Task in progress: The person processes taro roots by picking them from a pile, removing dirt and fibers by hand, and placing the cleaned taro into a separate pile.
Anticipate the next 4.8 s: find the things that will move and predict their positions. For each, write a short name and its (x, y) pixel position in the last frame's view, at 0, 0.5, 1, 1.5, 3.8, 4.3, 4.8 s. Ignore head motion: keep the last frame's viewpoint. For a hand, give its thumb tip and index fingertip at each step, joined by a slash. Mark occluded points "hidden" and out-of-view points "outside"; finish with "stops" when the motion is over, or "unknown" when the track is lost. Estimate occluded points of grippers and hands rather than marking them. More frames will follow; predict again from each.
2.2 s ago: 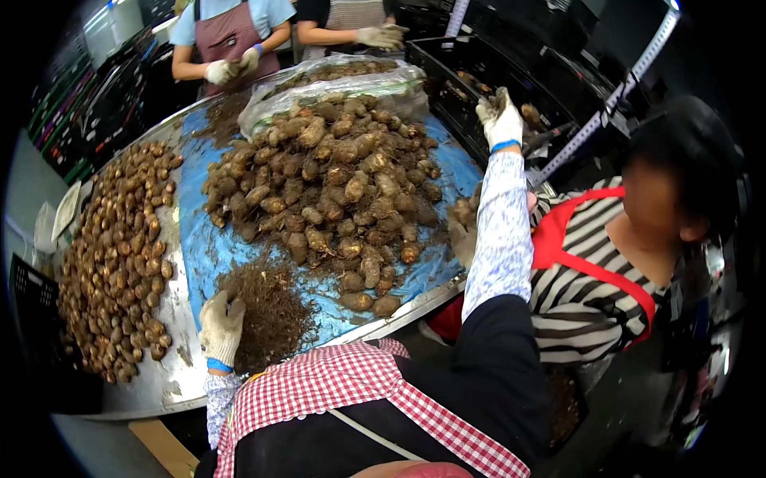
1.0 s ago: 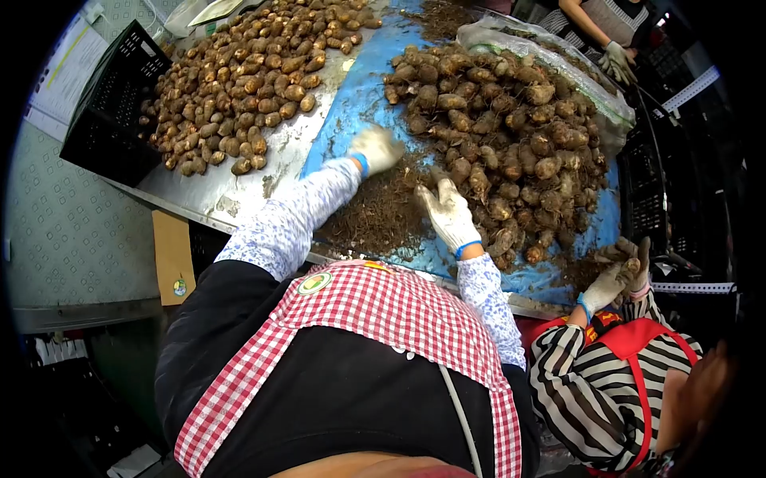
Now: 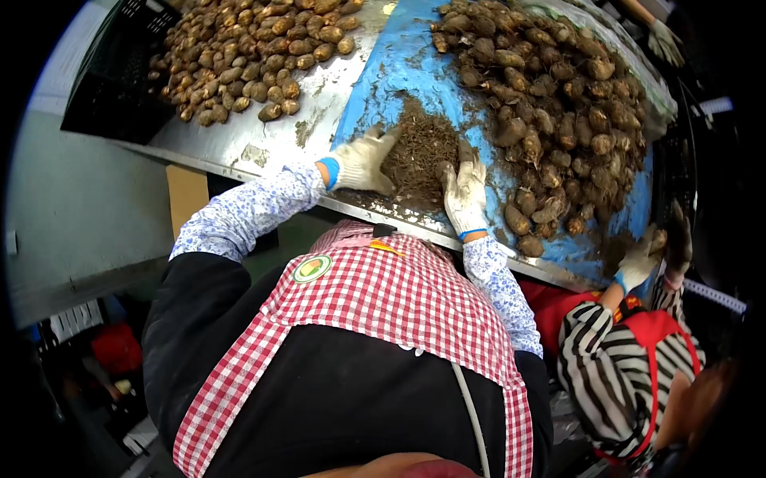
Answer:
pile of dirt and root fibers: (419, 155) (437, 115) (426, 127) (427, 150) (366, 411) hidden hidden
left hand: (389, 188)/(396, 128) (418, 126)/(438, 88) (424, 71)/(430, 59) (439, 131)/(449, 132) (378, 425)/(383, 425) (473, 365)/(476, 359) (341, 171)/(356, 164)
right hand: (443, 166)/(465, 144) (440, 110)/(453, 101) (482, 104)/(482, 95) (439, 143)/(445, 143) (341, 384)/(340, 381) (402, 389)/(407, 385) (466, 254)/(474, 240)

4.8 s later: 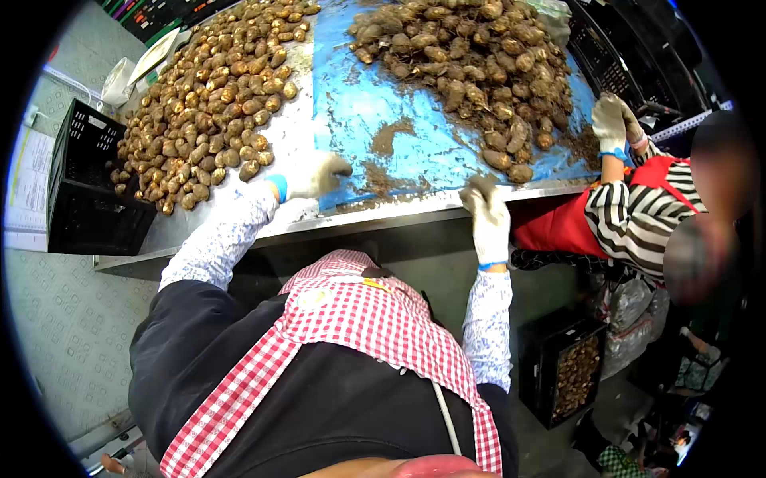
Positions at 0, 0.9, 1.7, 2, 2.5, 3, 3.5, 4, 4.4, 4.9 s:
brown taro root: hidden (463, 88) (419, 92) (411, 101) (388, 98) (395, 106) (394, 106) (381, 105) (374, 103) (387, 103)
left hand: (338, 181)/(347, 171) (365, 156)/(371, 153) (405, 79)/(404, 94) (396, 95)/(394, 85) (363, 93)/(361, 91) (367, 94)/(384, 103) (368, 100)/(387, 108) (365, 101)/(382, 105) (361, 100)/(391, 101) (373, 101)/(394, 103)
right hand: (474, 193)/(474, 180) (457, 90)/(471, 82) (416, 99)/(420, 83) (404, 94)/(409, 95) (399, 100)/(394, 93) (421, 111)/(415, 104) (412, 96)/(415, 96) (403, 95)/(416, 91) (415, 123)/(422, 123) (399, 106)/(407, 112)

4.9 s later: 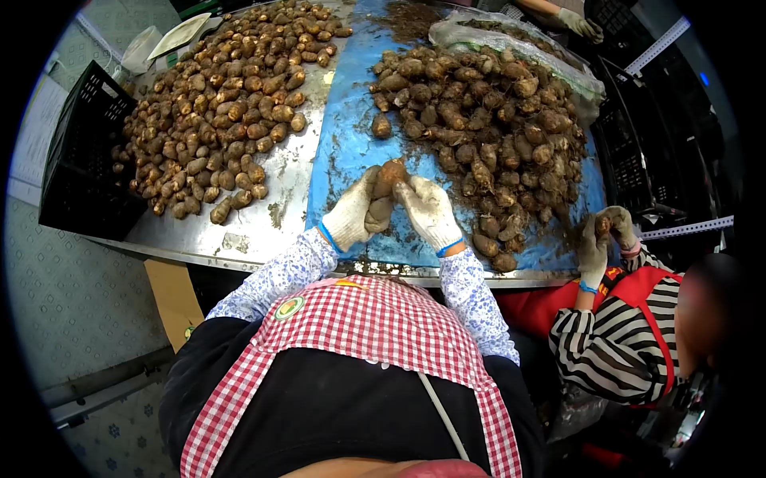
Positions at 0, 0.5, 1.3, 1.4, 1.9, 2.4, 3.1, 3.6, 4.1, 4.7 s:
brown taro root: (388, 179) (386, 188) (407, 196) (404, 188) (412, 194) (409, 194) (412, 186) (383, 176) (411, 196) (426, 199)
left hand: (374, 173)/(395, 178) (375, 185)/(391, 179) (402, 186)/(402, 167) (389, 165)/(398, 170) (412, 174)/(412, 171) (400, 174)/(404, 177) (397, 164)/(408, 163) (366, 162)/(381, 165) (413, 185)/(412, 182) (373, 178)/(381, 162)
right hand: (398, 188)/(405, 192) (396, 197)/(409, 194) (416, 193)/(409, 194) (427, 186)/(416, 187) (424, 190)/(425, 201) (410, 196)/(414, 198) (431, 203)/(432, 196) (429, 202)/(430, 200) (411, 193)/(416, 198) (452, 199)/(443, 196)

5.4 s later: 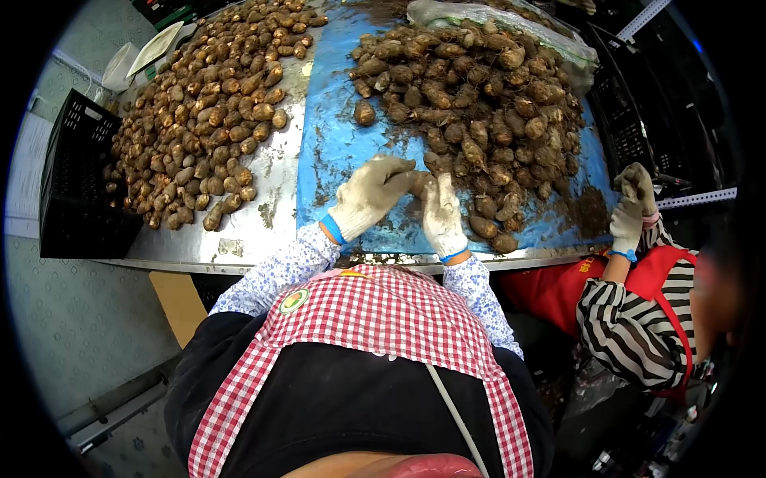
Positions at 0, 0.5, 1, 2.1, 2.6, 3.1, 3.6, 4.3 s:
brown taro root: (418, 184) (407, 180) (404, 177) (403, 177) (401, 177) (401, 182) (411, 173) (661, 114)
left hand: (404, 175)/(406, 165) (389, 159)/(396, 159) (390, 175)/(394, 158) (397, 179)/(403, 161) (396, 170)/(406, 161) (399, 184)/(405, 170) (397, 185)/(406, 161) (369, 170)/(380, 166)
right hand: (424, 185)/(432, 163) (422, 190)/(434, 165) (411, 184)/(411, 168) (406, 189)/(413, 165) (404, 188)/(410, 168) (403, 195)/(408, 175) (421, 190)/(431, 171) (641, 136)/(633, 119)

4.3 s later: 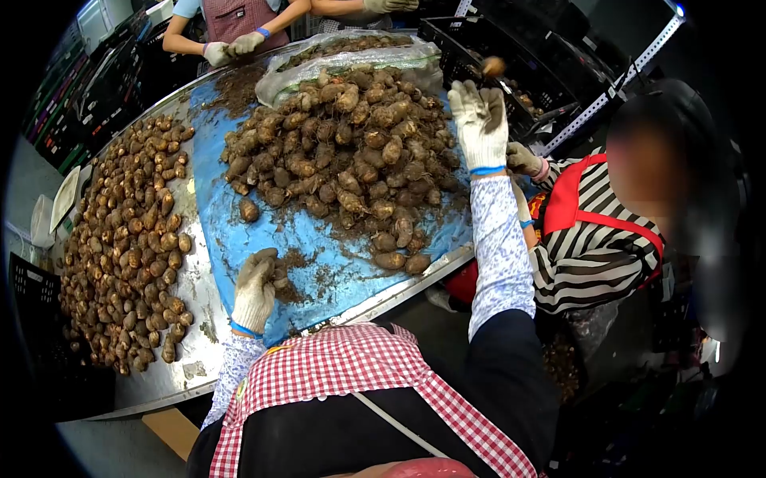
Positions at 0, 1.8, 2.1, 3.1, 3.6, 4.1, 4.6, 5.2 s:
taro root with pale tip: hidden (294, 254) (289, 243) (277, 246) (284, 249) (293, 259) stops
left hand: (264, 261)/(272, 253) (292, 274)/(286, 270) (297, 265)/(285, 246) (293, 267)/(284, 247) (260, 238)/(285, 240) (269, 255)/(275, 253) (269, 240)/(275, 245) (265, 244)/(276, 240)
right hand: (483, 99)/(468, 89) (293, 240)/(295, 234) (296, 236)/(293, 230) (306, 236)/(306, 217) (287, 244)/(277, 231) (300, 237)/(302, 241) (282, 262)/(286, 247) (314, 235)/(308, 221)

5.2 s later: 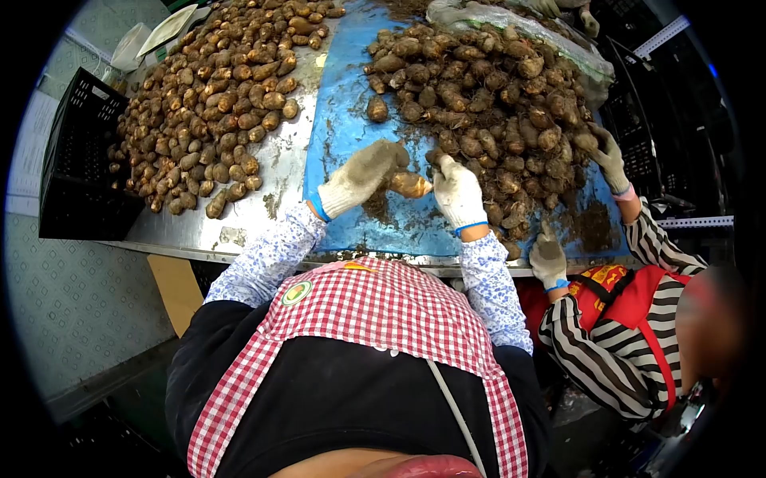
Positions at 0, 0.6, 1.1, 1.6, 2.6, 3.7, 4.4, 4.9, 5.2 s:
taro root with pale tip: (406, 184) (415, 171) (422, 176) (421, 184) (415, 176) (409, 186) (390, 186) (221, 83) hidden
left hand: (390, 159)/(400, 160) (400, 167)/(398, 141) (390, 124)/(400, 127) (399, 176)/(408, 153) (382, 159)/(393, 147) (392, 173)/(397, 171) (366, 177)/(387, 183) (216, 75)/(221, 69) (393, 156)/(392, 147)
right hand: (438, 175)/(439, 158) (425, 180)/(429, 166) (423, 183)/(438, 168) (435, 170)/(434, 162) (439, 178)/(438, 171) (438, 176)/(430, 169) (422, 171)/(431, 174) (417, 187)/(412, 180) (460, 161)/(420, 154)

